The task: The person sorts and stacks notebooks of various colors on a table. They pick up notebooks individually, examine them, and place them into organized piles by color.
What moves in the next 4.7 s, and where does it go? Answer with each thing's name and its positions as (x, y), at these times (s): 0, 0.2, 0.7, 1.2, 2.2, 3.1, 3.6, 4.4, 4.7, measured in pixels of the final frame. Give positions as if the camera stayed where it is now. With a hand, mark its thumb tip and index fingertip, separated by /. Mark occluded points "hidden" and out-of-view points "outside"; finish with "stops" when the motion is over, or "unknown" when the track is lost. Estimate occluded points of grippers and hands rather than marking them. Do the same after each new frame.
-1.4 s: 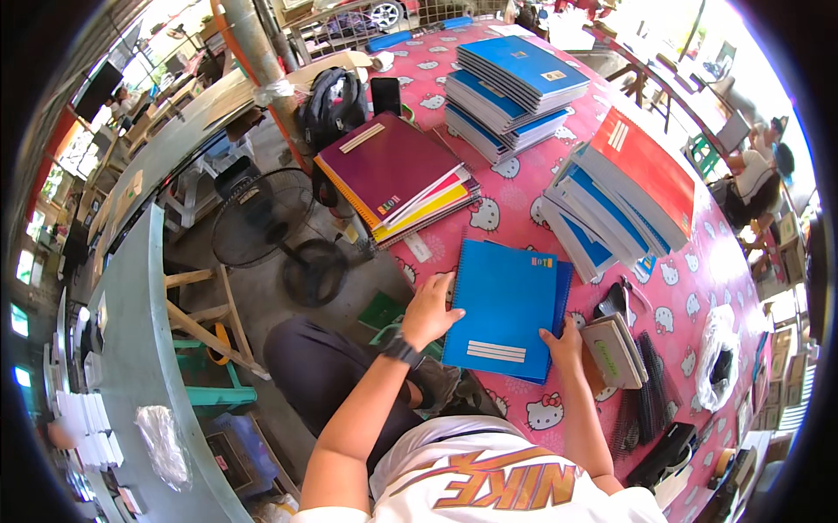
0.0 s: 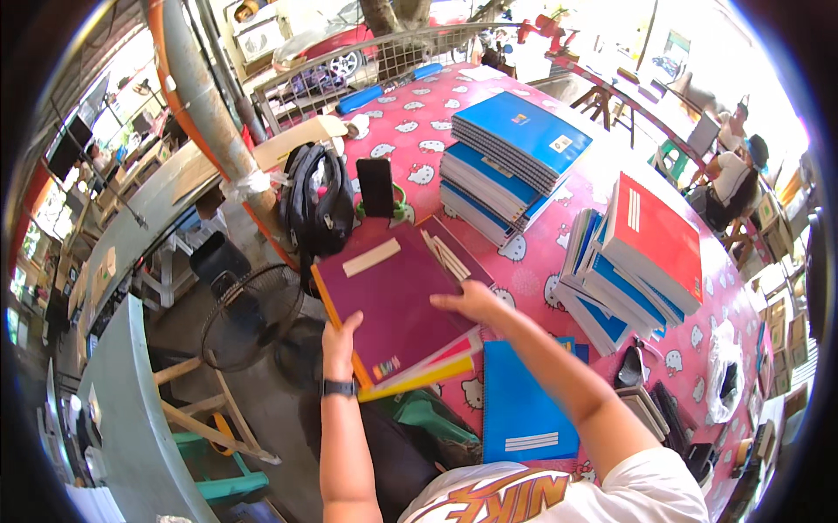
bundle of multicolored spiral notebooks: (395, 303) (408, 341) (443, 209) (443, 222) (656, 250) (653, 236) stops
light blue spiral notebook: (528, 399) (528, 399) (528, 399) (528, 399) (528, 399) (508, 399) (512, 402) (420, 372) (402, 343)
dark blue spiral notebook: (581, 356) (581, 356) (581, 356) (581, 356) (581, 356) (573, 361) (568, 366) (497, 339) (476, 304)
left hand: (358, 313)/(355, 305) (365, 345)/(362, 338) (405, 238)/(389, 211) (414, 246)/(396, 226) (594, 191)/(607, 170) (471, 408)/(447, 382) (476, 410)/(464, 388) (377, 377)/(368, 362) (361, 352)/(352, 336)
right hand: (433, 303)/(451, 295) (453, 345)/(453, 334) (494, 228)/(505, 185) (481, 224)/(491, 193) (666, 244)/(676, 221) (538, 391)/(566, 367) (552, 399)/(556, 383) (487, 353)/(496, 328) (463, 326)/(474, 302)

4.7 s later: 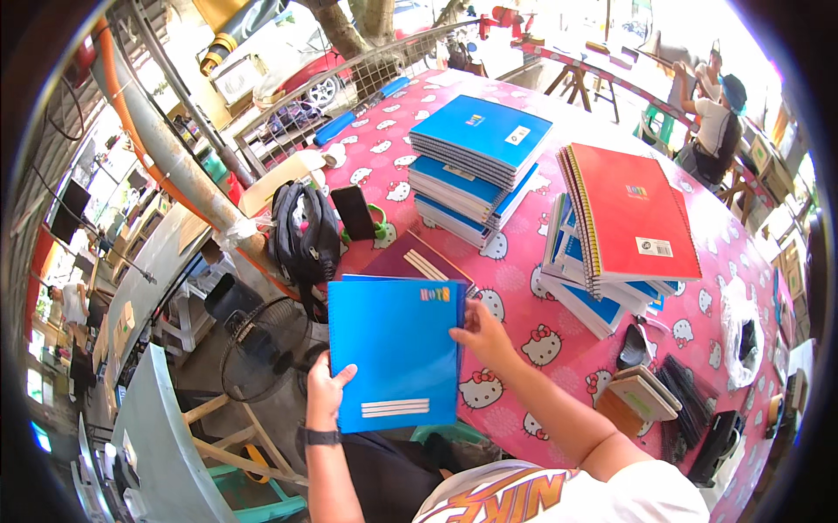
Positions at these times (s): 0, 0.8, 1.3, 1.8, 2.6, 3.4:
light blue spiral notebook: (394, 353) (415, 304) (415, 304) (434, 331) (383, 232) hidden
dark blue spiral notebook: (461, 307) hidden hidden (382, 217) (383, 314) (386, 295)
left hand: (358, 365)/(350, 352) (438, 331)/(445, 325) (435, 346)/(439, 339) (405, 366)/(416, 361) (373, 290)/(367, 246) (338, 297)/(343, 292)
right hand: (452, 330)/(462, 304) (383, 283)/(372, 264) (385, 270)/(381, 255) (445, 144)/(433, 123) (471, 290)/(469, 283) (476, 275)/(475, 270)

